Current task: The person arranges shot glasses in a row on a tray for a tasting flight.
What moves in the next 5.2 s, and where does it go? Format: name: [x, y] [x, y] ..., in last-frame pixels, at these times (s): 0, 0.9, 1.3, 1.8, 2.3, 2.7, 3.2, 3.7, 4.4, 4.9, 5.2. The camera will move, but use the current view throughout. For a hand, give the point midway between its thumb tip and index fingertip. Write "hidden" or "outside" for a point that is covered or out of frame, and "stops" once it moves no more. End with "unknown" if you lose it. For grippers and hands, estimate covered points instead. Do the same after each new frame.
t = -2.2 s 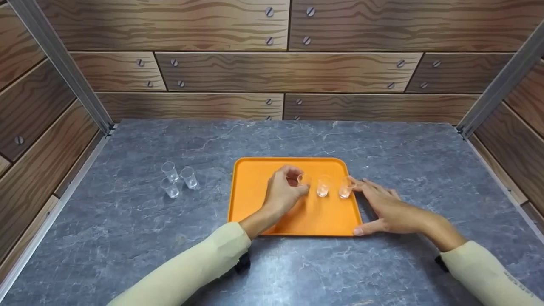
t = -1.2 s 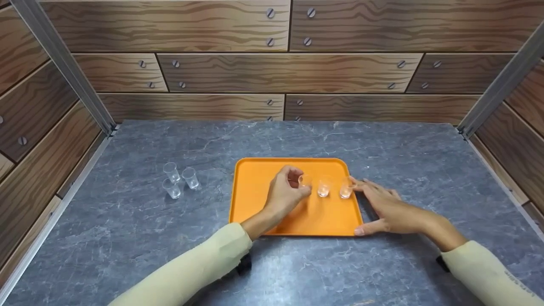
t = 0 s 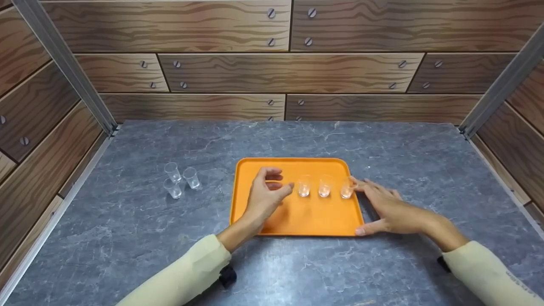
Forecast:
clear shot glass: [173, 189] [173, 189] [173, 189] [173, 189] [173, 189] [173, 189] [173, 189] [174, 189] [171, 191] [176, 189] [185, 187]
left hand: [295, 182] [266, 182] [248, 183] [221, 187] [186, 194] [177, 190] [181, 188] [185, 189] [182, 188] [185, 186] [194, 184]

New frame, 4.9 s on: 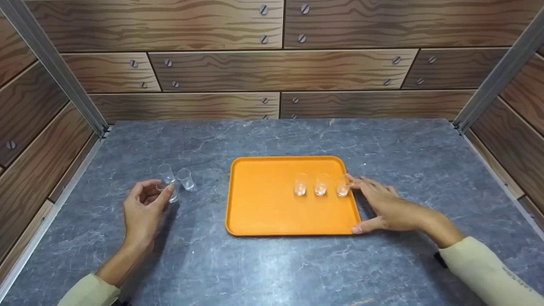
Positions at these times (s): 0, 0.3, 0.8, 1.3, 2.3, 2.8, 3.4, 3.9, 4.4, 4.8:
clear shot glass: [169, 191] [179, 189] [207, 184] [235, 180] [266, 188] [276, 187] stops
left hand: [179, 188] [188, 186] [219, 180] [247, 178] [278, 184] [287, 186] [291, 185] [290, 184] [282, 181] [275, 179]

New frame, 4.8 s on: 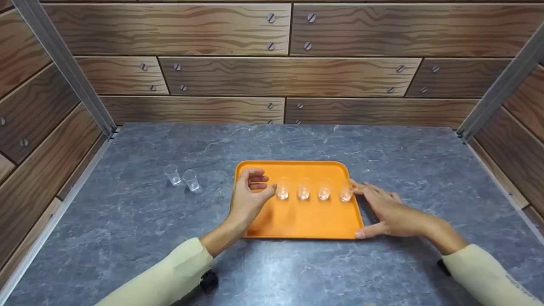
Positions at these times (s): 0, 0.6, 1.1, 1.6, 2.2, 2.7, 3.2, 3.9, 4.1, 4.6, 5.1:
left hand: [278, 183] [261, 185] [238, 188] [221, 192] [198, 191] [197, 185] [202, 182] [204, 181] stops

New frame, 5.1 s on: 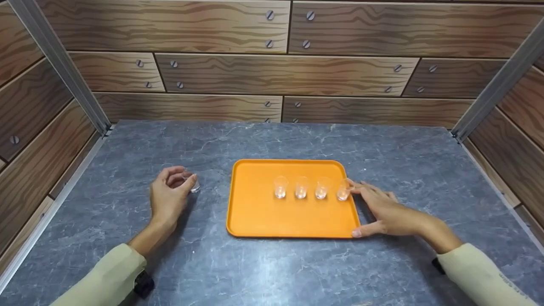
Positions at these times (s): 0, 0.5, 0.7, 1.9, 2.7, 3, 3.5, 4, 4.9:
clear shot glass: [191, 182] [198, 181] [201, 180] [228, 182] [245, 183] [251, 184] [255, 187] [259, 188] [261, 188]
left hand: [202, 177] [210, 176] [214, 176] [241, 178] [257, 180] [263, 181] [268, 183] [272, 185] [272, 186]

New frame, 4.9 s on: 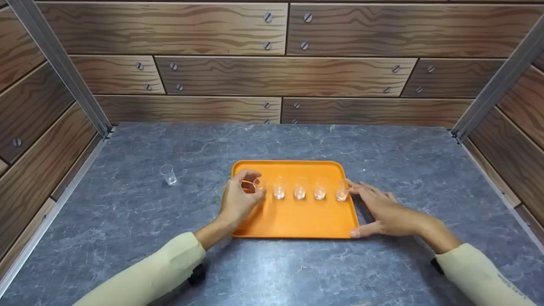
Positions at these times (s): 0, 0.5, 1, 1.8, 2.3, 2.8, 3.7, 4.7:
left hand: [271, 187] [268, 187] [264, 186] [242, 183] [225, 183] [204, 186] [177, 181] [177, 171]

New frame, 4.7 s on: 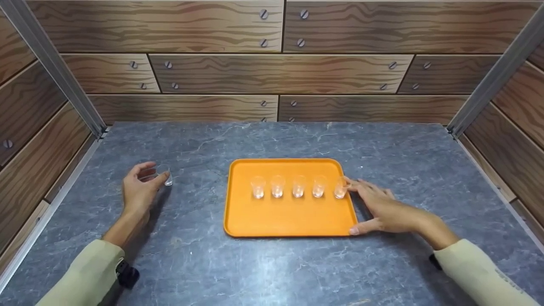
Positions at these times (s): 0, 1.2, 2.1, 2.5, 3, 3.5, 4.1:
clear shot glass: [164, 175] [170, 177] [188, 179] [207, 182] [226, 185] [237, 189] [237, 190]
left hand: [174, 171] [183, 176] [202, 176] [221, 180] [239, 183] [249, 186] [249, 189]

